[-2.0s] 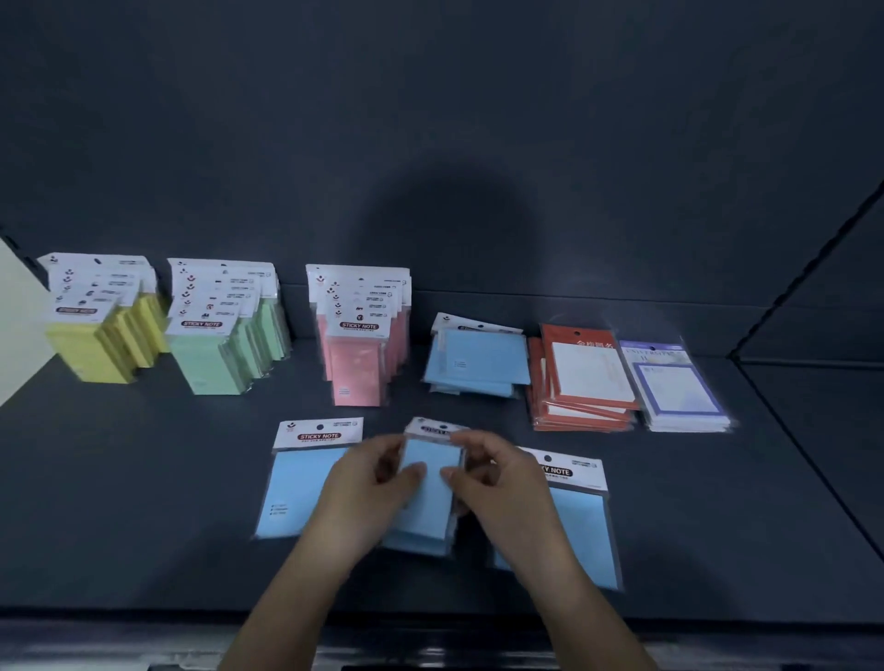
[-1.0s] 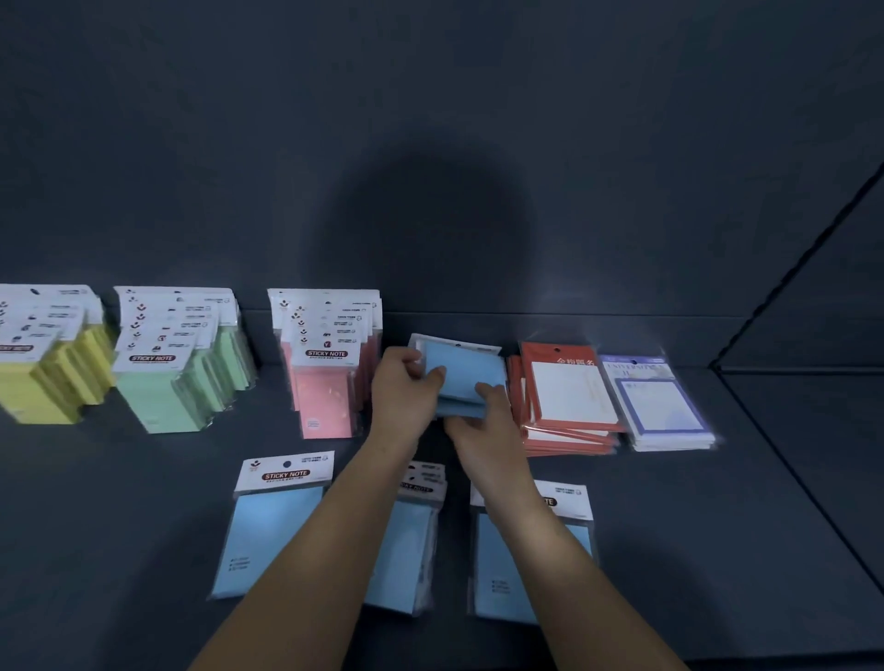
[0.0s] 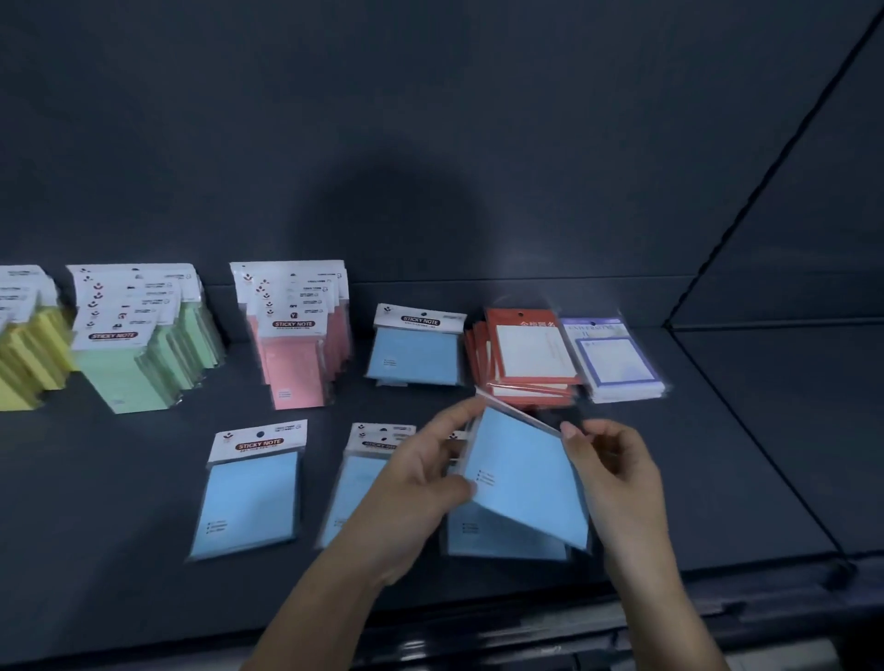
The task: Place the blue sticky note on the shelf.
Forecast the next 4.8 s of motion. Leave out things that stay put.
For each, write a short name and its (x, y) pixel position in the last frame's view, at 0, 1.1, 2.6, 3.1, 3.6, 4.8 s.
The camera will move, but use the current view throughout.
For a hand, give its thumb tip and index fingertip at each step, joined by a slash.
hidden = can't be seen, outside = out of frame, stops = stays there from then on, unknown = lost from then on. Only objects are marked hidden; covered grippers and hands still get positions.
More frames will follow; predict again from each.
square blue sticky note pack: hidden hidden (411, 355) (413, 347) (355, 403) (238, 487)
left hand: (476, 493)/(499, 403) (414, 380)/(392, 339) (431, 408)/(408, 350) (406, 367)/(389, 331) (327, 403)/(333, 359) (391, 383)/(390, 362)
right hand: (564, 426)/(574, 425) (419, 380)/(427, 350) (445, 406)/(434, 374) (423, 354)/(436, 329) (387, 392)/(386, 353) (394, 393)/(406, 363)

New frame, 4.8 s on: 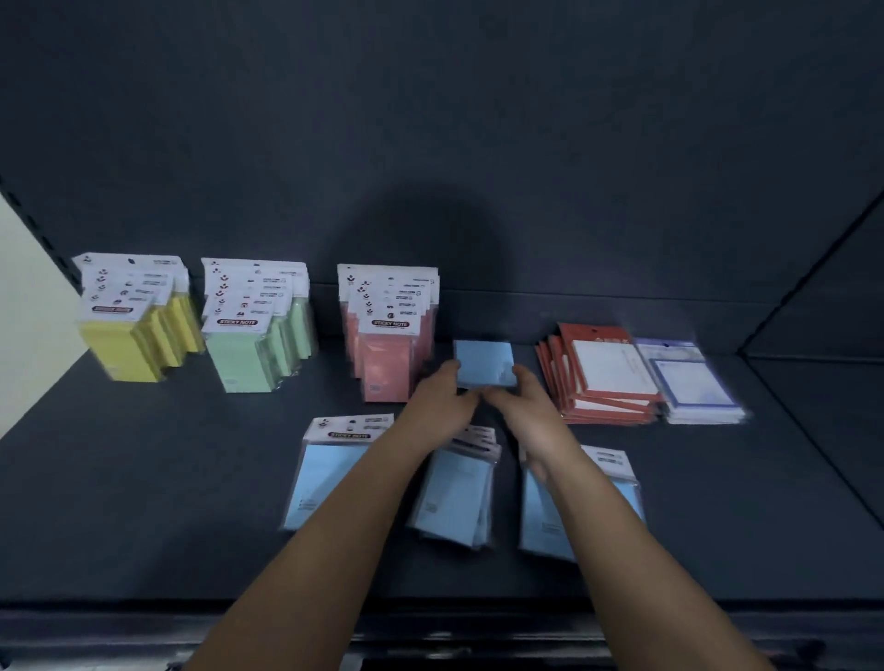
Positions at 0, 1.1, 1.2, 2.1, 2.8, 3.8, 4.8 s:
stack of wide blue sticky note packs: (577, 506) (577, 506) (577, 506) (577, 506) (591, 501) (554, 351) (504, 319)
square blue sticky note pack: (485, 364) (355, 416) (346, 423) (346, 468) hidden hidden hidden
left hand: (479, 385)/(475, 365) (337, 393)/(346, 375) (325, 400)/(336, 381) (325, 440)/(320, 412) (601, 507)/(559, 442) (505, 362)/(502, 316) (469, 343)/(459, 335)
right hand: (481, 394)/(489, 368) (380, 367)/(399, 378) (370, 373)/(385, 387) (363, 410)/(358, 409) (607, 479)/(636, 506) (571, 362)/(590, 331) (528, 327)/(557, 304)

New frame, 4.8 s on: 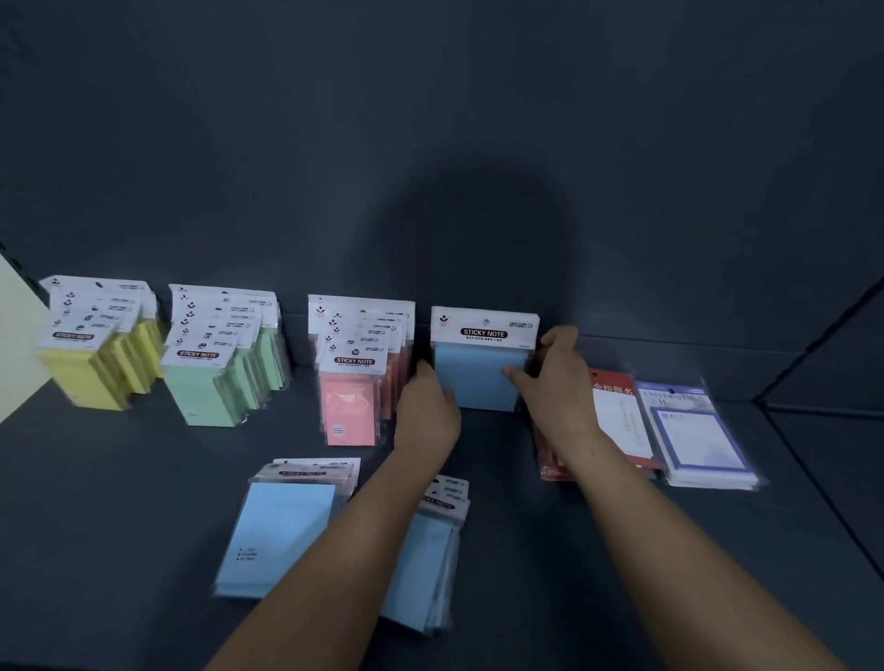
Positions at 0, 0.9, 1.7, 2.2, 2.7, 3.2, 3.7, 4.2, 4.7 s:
stack of square blue sticky note packs: (282, 528) (282, 528) (282, 528) (282, 528) (282, 528) (300, 527) (275, 460) (467, 410) (471, 379)
left hand: (443, 384)/(434, 374) (345, 512)/(329, 461) (447, 380)/(435, 341) (451, 364)/(434, 321) (457, 369)/(445, 322) (297, 500)/(265, 525) (261, 474)/(227, 440) (441, 416)/(434, 383) (448, 404)/(439, 374)
right hand: (508, 369)/(539, 346) (444, 414)/(471, 371) (495, 367)/(512, 340) (509, 362)/(519, 316) (513, 377)/(524, 339) (318, 509)/(369, 505) (301, 466)/(317, 417) (481, 428)/(500, 378) (484, 408)/(512, 360)

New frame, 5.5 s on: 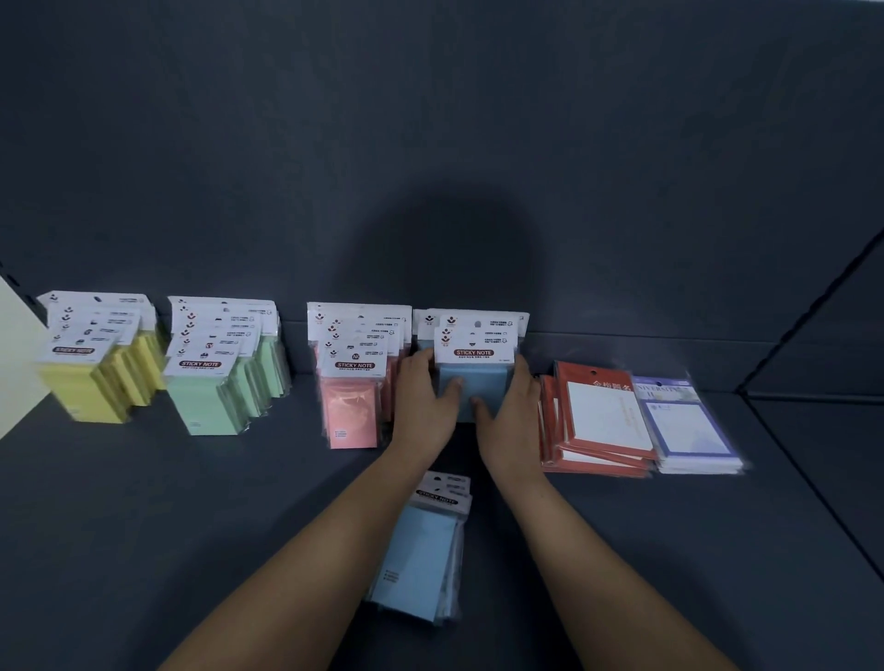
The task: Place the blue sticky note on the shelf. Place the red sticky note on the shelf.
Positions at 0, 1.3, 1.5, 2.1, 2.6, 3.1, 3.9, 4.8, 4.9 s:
stack of narrow blue sticky note packs: (421, 548) (421, 548) (421, 548) (434, 538) (442, 531) (445, 428) (473, 401) (465, 407) (465, 407)
left hand: (456, 382)/(448, 356) (462, 408)/(445, 362) (446, 420)/(443, 389) (465, 553)/(403, 513) (469, 554)/(413, 501) (468, 468)/(426, 430) (461, 437)/(437, 379) (587, 467)/(579, 443) (584, 449)/(561, 427)
right hand: (475, 399)/(514, 352) (478, 391)/(525, 356) (480, 408)/(529, 372) (471, 400)/(488, 375) (479, 400)/(471, 382) (479, 387)/(474, 383) (484, 408)/(502, 373) (632, 433)/(645, 408) (634, 433)/(651, 409)

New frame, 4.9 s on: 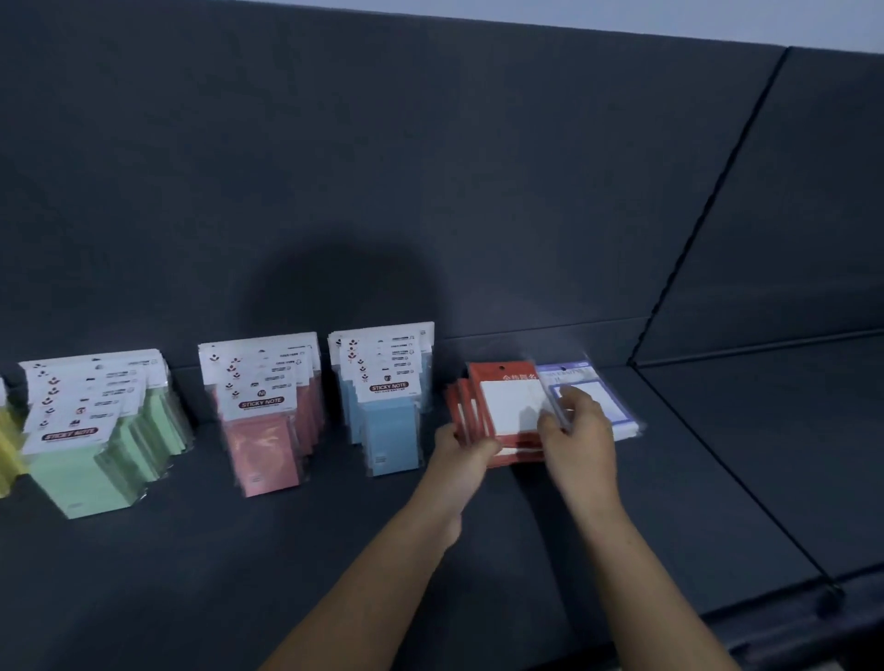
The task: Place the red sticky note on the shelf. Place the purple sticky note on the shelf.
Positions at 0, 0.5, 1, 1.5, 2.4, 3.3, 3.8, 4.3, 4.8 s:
stack of red sticky note packs: (506, 411) (526, 400) (536, 404) (528, 427) (500, 365) stops
stack of purple sticky note packs: (594, 398) (594, 398) (594, 398) (594, 398) (594, 398) (594, 398) (591, 413) (612, 400) (574, 357)
left hand: (505, 440)/(483, 424) (552, 398)/(494, 403) (548, 436)/(507, 398) (540, 462)/(487, 385) (497, 400)/(466, 359) (546, 435)/(509, 404) (616, 415)/(579, 412) (615, 427)/(600, 383) (586, 383)/(564, 355)
right hand: (547, 416)/(559, 392) (550, 406)/(546, 396) (546, 424)/(538, 392) (534, 459)/(542, 376) (506, 400)/(523, 351) (588, 368)/(596, 338) (633, 421)/(635, 404) (642, 417)/(647, 378) (605, 370)/(608, 342)

